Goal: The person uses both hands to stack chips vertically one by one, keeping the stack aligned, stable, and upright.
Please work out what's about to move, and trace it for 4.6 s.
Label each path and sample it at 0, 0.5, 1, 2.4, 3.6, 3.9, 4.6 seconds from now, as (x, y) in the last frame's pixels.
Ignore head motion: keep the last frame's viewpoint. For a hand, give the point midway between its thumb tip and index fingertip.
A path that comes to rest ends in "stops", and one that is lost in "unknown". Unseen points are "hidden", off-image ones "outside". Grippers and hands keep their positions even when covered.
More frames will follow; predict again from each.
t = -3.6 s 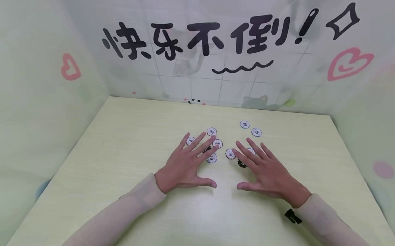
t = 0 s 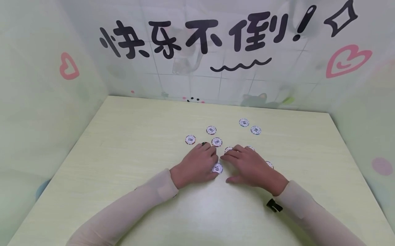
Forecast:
white 10 poker chip: (217, 168) (222, 178) stops
white 100 poker chip: (229, 150) (229, 150) (229, 150) (229, 150) (230, 152) (232, 153) (233, 159)
left hand: (210, 167) (214, 175) (214, 176) stops
right hand: (218, 169) (222, 177) (224, 178) (227, 152) (227, 152) (228, 153) (230, 160)

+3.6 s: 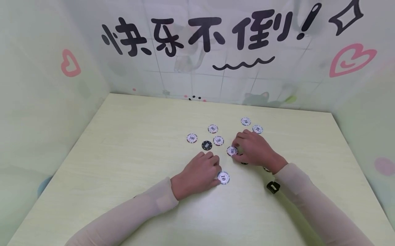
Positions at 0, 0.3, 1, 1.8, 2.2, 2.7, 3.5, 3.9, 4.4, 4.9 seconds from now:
white 100 poker chip: (232, 151) (233, 152) (235, 158) (231, 170) (226, 176) (224, 177) stops
right hand: (228, 151) (230, 152) (231, 159) (227, 171) (222, 175) (219, 176) (218, 176) (223, 172) (238, 158) (240, 160)

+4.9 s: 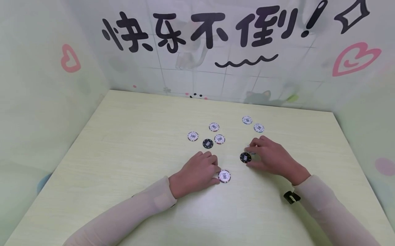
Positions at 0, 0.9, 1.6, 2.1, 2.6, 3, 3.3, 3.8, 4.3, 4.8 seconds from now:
black poker chip: (246, 158) (245, 158) (243, 156) (240, 159) (237, 162) (236, 163) (234, 166) (228, 171) (226, 174) (225, 175)
right hand: (241, 158) (241, 158) (239, 156) (237, 159) (233, 162) (232, 164) (229, 166) (224, 171) (221, 174) (219, 175)

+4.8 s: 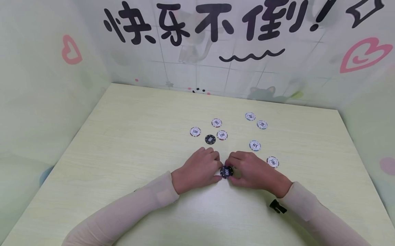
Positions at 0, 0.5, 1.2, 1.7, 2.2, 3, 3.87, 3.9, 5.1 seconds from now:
black poker chip: (210, 139) (210, 139) (210, 139) (210, 139) (210, 139) (210, 139) (211, 140) (211, 141) (226, 153)
right hand: (221, 171) (221, 171) (225, 170) (224, 156) (218, 146) (207, 138) (206, 141) (206, 141) (221, 153)

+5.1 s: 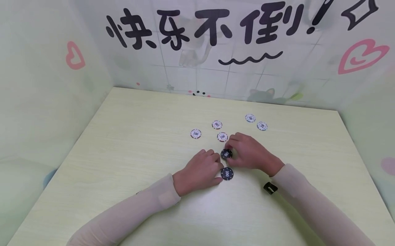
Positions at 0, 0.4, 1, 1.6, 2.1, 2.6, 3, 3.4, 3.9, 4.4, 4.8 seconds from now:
black poker chip: (226, 154) (230, 159) (230, 168) (229, 172) stops
right hand: (221, 155) (225, 160) (224, 168) (222, 172) (222, 173) (222, 173) (221, 173) (221, 174) (228, 173) (238, 164) (242, 155)

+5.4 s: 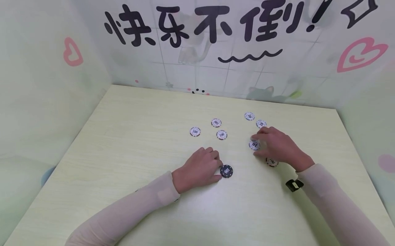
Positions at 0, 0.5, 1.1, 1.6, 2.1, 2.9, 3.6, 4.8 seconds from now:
white 10 poker chip: (254, 145) (254, 145) (254, 145) (254, 145) (254, 146) (248, 151) (243, 156) (230, 168)
right hand: (248, 147) (249, 148) (249, 147) (249, 147) (249, 147) (245, 152) (239, 158) (226, 168)

